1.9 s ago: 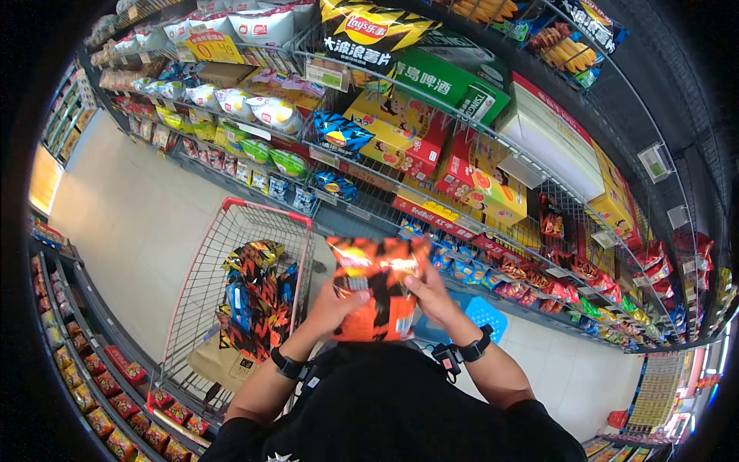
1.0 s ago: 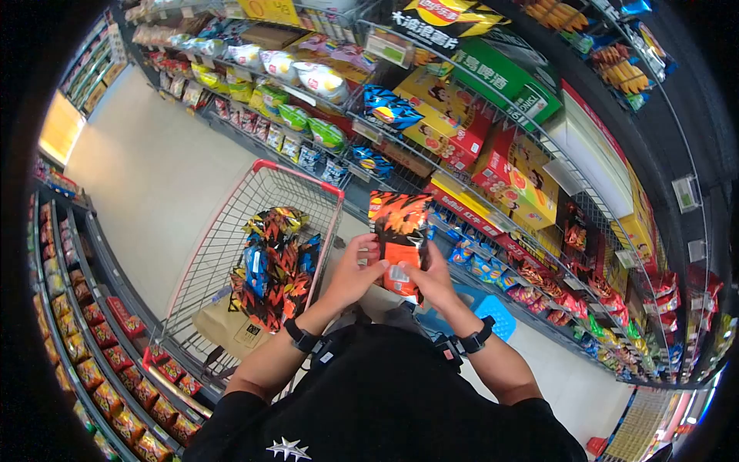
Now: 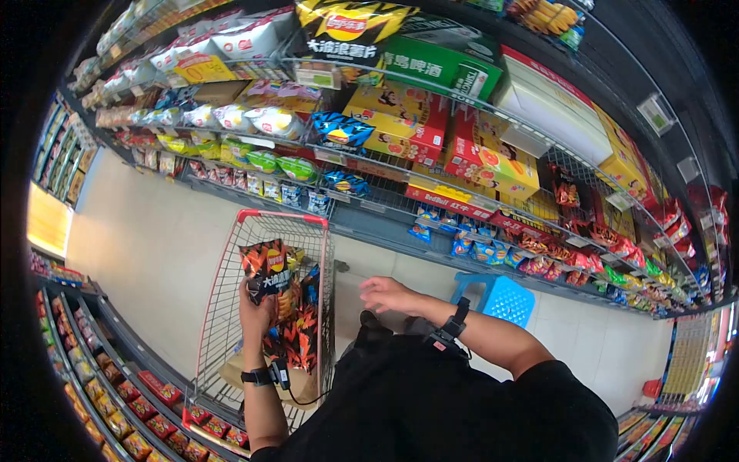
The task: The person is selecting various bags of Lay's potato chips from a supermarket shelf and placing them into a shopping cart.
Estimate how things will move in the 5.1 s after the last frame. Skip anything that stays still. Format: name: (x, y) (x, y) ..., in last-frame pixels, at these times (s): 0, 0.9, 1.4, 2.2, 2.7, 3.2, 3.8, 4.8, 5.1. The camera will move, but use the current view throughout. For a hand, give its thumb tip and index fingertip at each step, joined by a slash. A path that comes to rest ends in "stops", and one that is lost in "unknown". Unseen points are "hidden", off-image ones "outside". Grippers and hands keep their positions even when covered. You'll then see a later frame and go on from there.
orange and black Lay's chip bag: (267, 275) (313, 276) stops
blue Lay's chip bag: (342, 131) (342, 131) (342, 131) (342, 131) (342, 131) (342, 131) (347, 127) (517, 244) (507, 246)
left hand: (271, 295)/(254, 278) (341, 257)/(335, 251) (437, 267)/(430, 263) (586, 208)/(586, 208) (551, 171)/(550, 175) (320, 134)/(315, 121) (319, 123)/(318, 120) (524, 248)/(500, 212) (508, 237)/(491, 222)
right hand: (363, 297)/(361, 289) (456, 260)/(449, 259) (469, 252)/(461, 252) (510, 237)/(502, 238) (492, 227)/(483, 228) (402, 159)/(403, 141) (380, 138)/(379, 136) (521, 251)/(514, 240) (521, 262)/(509, 242)

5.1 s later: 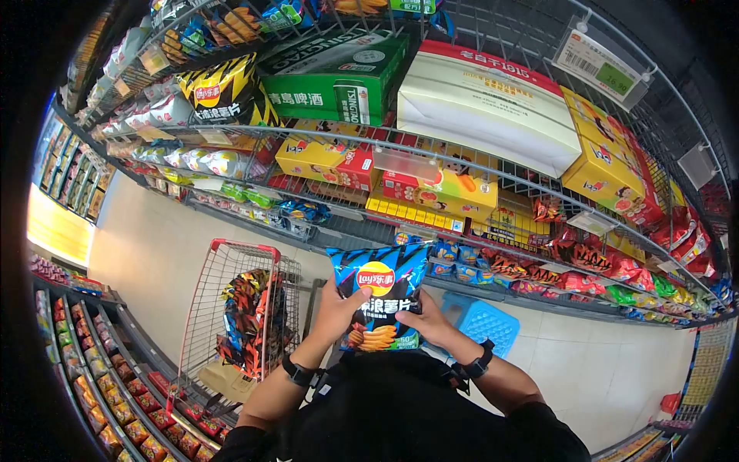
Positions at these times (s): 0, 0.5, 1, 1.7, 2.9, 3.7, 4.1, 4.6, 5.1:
blue Lay's chip bag: (378, 296) (386, 296) (406, 272) (385, 318) (377, 296) (356, 315) (320, 326) (259, 310) (249, 260)
left hand: (369, 289)/(361, 269) (379, 289)/(370, 267) (373, 311)/(374, 292) (374, 335)/(362, 307) (351, 313)/(342, 293) (331, 327)/(333, 315) (300, 333)/(303, 332) (241, 312)/(245, 313) (300, 269)/(307, 268)
right hand: (394, 314)/(395, 288) (404, 309)/(404, 285) (415, 287)/(420, 271) (404, 321)/(409, 290) (391, 317)/(391, 298) (366, 329)/(363, 312) (323, 335)/(326, 329) (276, 300)/(281, 301) (349, 275)/(349, 275)

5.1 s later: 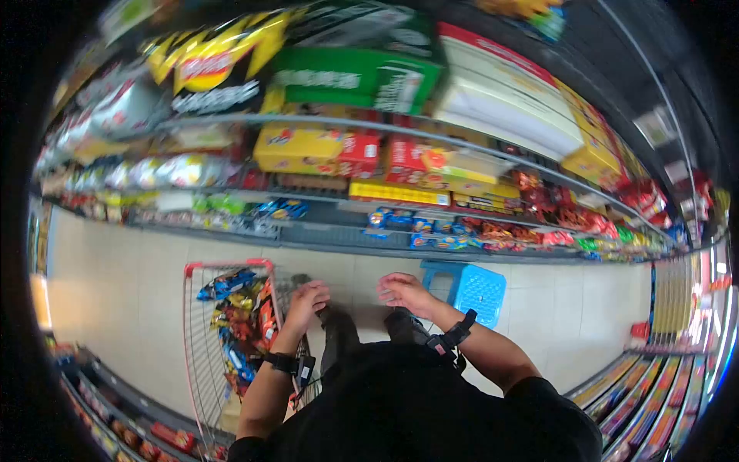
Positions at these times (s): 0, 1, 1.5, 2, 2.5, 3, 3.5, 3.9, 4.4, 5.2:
orange and black Lay's chip bag: (575, 217) (573, 202) (563, 223) (505, 254) (448, 315) (389, 330) (333, 325) (364, 353) (339, 345) (333, 342)
left hand: (316, 288)/(322, 283) (560, 231)/(559, 226) (579, 244)/(588, 207) (524, 251)/(507, 236) (456, 325)/(431, 300) (364, 352)/(346, 336) (345, 342)/(313, 313) (357, 378)/(340, 335) (324, 344)/(321, 327) (318, 349)/(298, 329)
right hand: (386, 283)/(381, 283) (585, 211)/(590, 202) (600, 231)/(605, 228) (563, 259)/(556, 231) (471, 316)/(460, 296) (398, 339)/(395, 317) (372, 372)/(362, 331) (381, 345)/(380, 317) (354, 354)/(349, 329) (345, 349)/(347, 321)

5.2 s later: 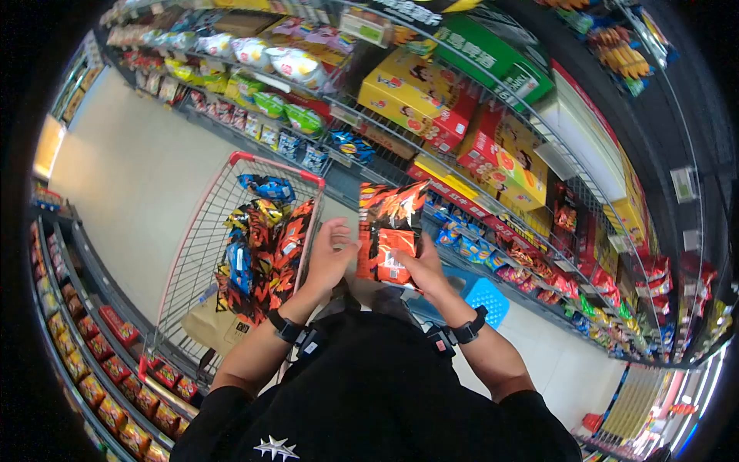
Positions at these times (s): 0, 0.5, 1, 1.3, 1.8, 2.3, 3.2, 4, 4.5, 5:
orange and black Lay's chip bag: (390, 233) (329, 243) (283, 251) (249, 203) stops
orange and black Lay's chip bag: (523, 243) (523, 243) (523, 243) (523, 243) (523, 243) (523, 243) (532, 222) (556, 259) (538, 261) (490, 251)
left hand: (361, 244)/(346, 219) (315, 251)/(320, 244) (259, 253)/(270, 252) (275, 226)/(287, 224) (588, 274)/(622, 276) (683, 320)/(685, 321) (532, 224)/(531, 216) (576, 240)/(571, 241) (555, 266)/(549, 238) (499, 238)/(487, 229)
right hand: (393, 250)/(401, 229) (352, 255)/(360, 230) (321, 266)/(319, 255) (381, 248)/(376, 245) (483, 258)/(476, 255) (537, 280)/(532, 276) (557, 257)/(553, 255) (568, 272)/(568, 263) (572, 261)/(566, 254) (529, 257)/(515, 244)

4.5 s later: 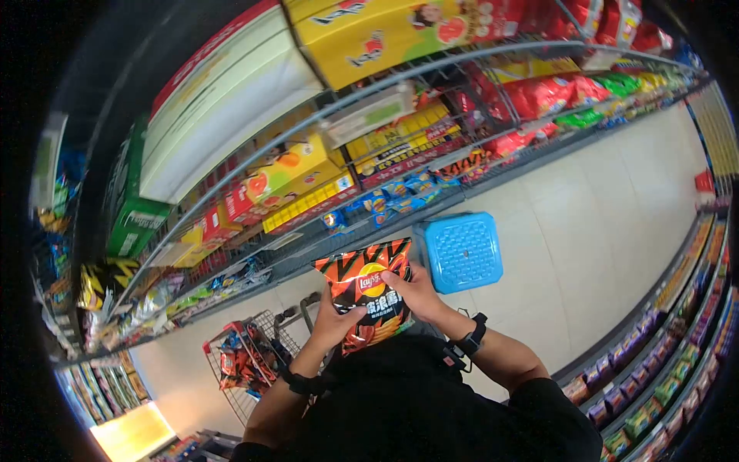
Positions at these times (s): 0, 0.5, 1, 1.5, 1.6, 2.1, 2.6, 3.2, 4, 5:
orange and black Lay's chip bag: (369, 295) (318, 334) (302, 382) (277, 400) (275, 400) (259, 396) (264, 406) (279, 378) (295, 353) (279, 411)
left hand: (364, 308)/(343, 275) (288, 346)/(290, 333) (287, 406)/(294, 391) (267, 421)/(271, 405) (262, 420)/(270, 407) (262, 422)/(251, 409) (260, 421)/(257, 406) (274, 403)/(265, 382) (288, 383)/(268, 377) (279, 426)/(282, 419)
right hand: (386, 275)/(379, 266) (311, 346)/(311, 328) (297, 400)/(296, 385) (267, 415)/(269, 403) (266, 412)/(270, 401) (260, 412)/(251, 394) (248, 416)/(241, 397) (259, 372)/(262, 357) (291, 364)/(292, 355) (271, 420)/(276, 410)

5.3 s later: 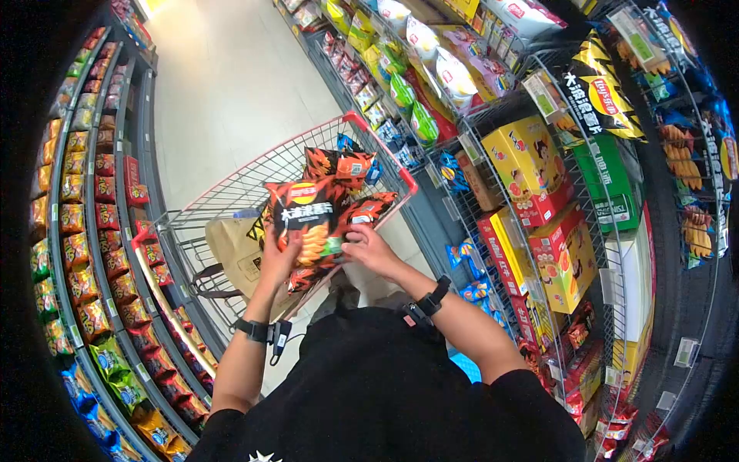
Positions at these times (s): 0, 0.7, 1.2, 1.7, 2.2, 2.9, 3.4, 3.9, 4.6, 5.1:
orange and black Lay's chip bag: (305, 222) (302, 201) stops
blue Lay's chip bag: (453, 173) (460, 174) (461, 174) (432, 241) (424, 278) (513, 354) (541, 371) (527, 347) (527, 373) (512, 355)
left hand: (298, 240)/(283, 224) (446, 177)/(442, 171) (445, 175)/(438, 154) (414, 249)/(414, 212) (414, 275)/(414, 250) (523, 378)/(523, 354) (546, 383)/(561, 365) (536, 385)/(539, 361) (539, 396)/(542, 372) (527, 377)/(521, 357)
right hand: (345, 244)/(351, 228) (465, 193)/(482, 184) (472, 190)/(474, 185) (481, 219)/(477, 218) (439, 285)/(446, 269) (526, 386)/(519, 370) (544, 398)/(547, 385) (544, 400)/(558, 388) (547, 405)/(555, 384) (534, 381)/(524, 370)

